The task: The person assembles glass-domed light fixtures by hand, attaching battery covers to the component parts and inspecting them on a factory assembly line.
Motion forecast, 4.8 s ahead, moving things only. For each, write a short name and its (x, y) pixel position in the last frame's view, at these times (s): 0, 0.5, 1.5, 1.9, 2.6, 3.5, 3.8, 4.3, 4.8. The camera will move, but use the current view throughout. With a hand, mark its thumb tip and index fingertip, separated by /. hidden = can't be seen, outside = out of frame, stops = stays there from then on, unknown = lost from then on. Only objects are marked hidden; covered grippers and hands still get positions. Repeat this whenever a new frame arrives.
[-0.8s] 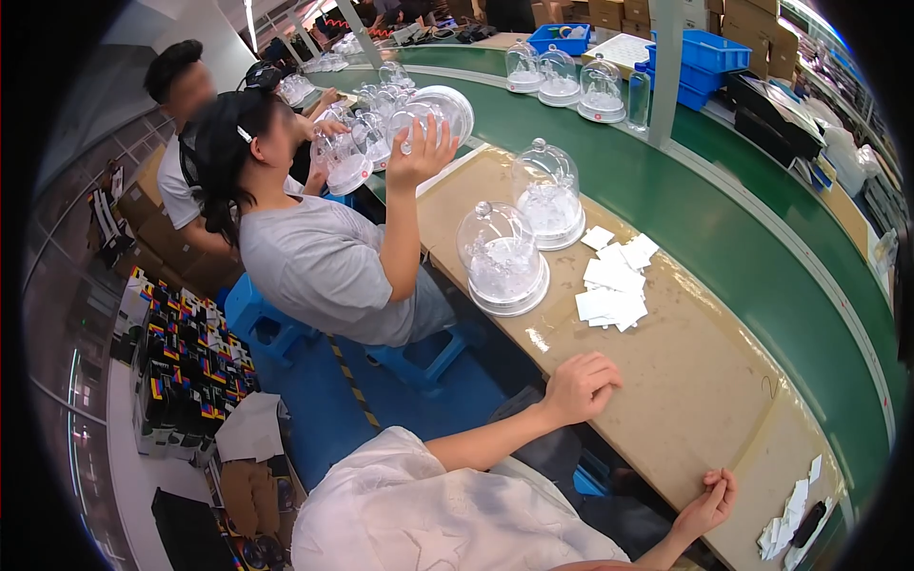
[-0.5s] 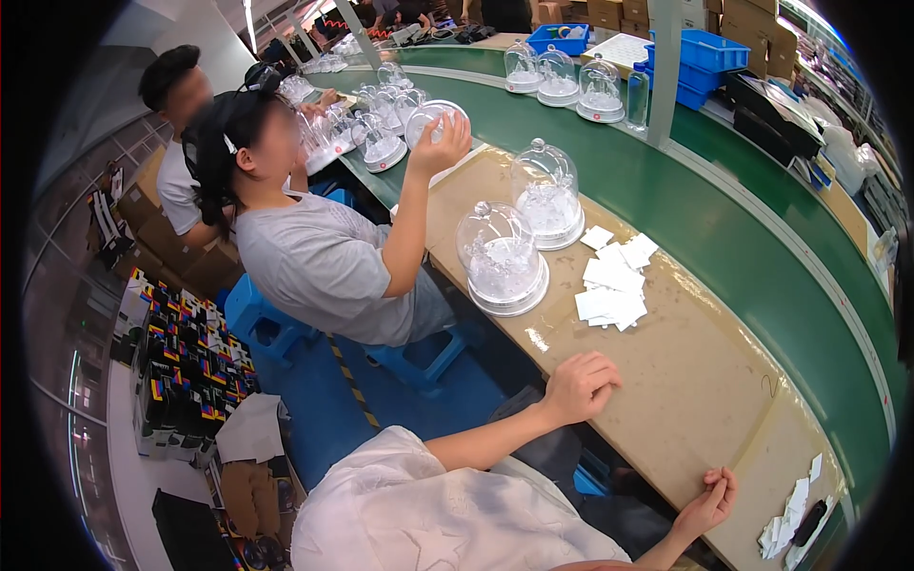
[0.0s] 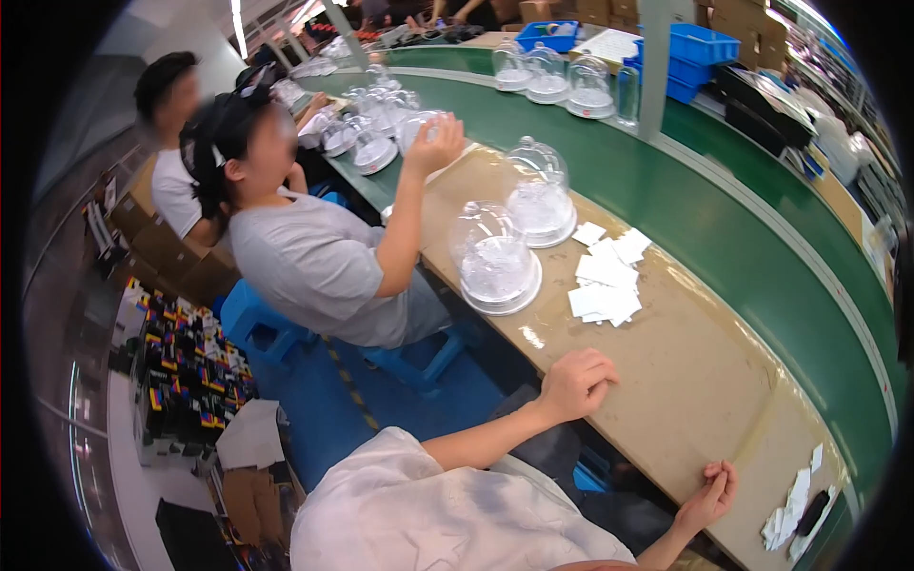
left hand: (602, 379)/(610, 380) (587, 368)/(595, 372) (601, 379)/(608, 380) stops

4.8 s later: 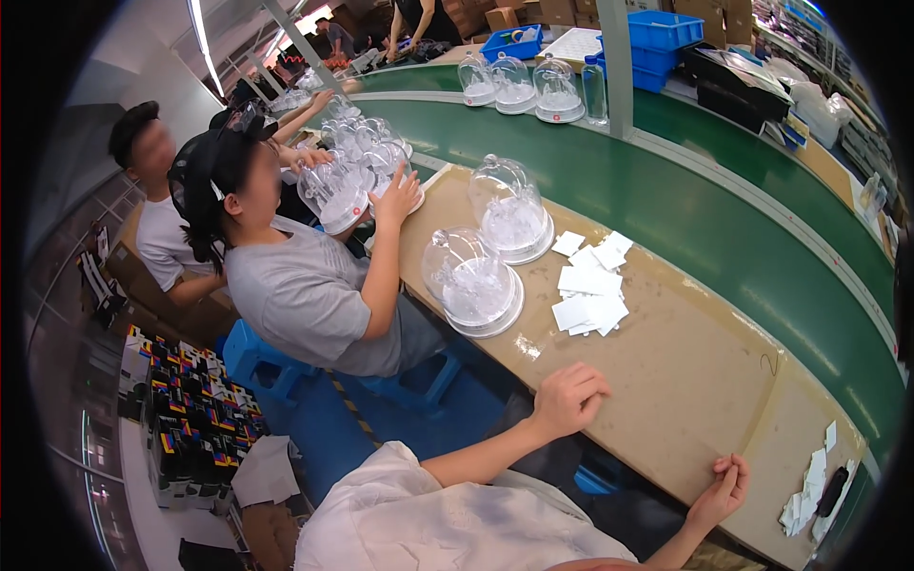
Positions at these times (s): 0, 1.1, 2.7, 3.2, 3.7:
left hand: (595, 391)/(603, 392) (596, 390)/(603, 392) (594, 390)/(601, 393) (596, 389)/(603, 392) (477, 277)/(419, 256)

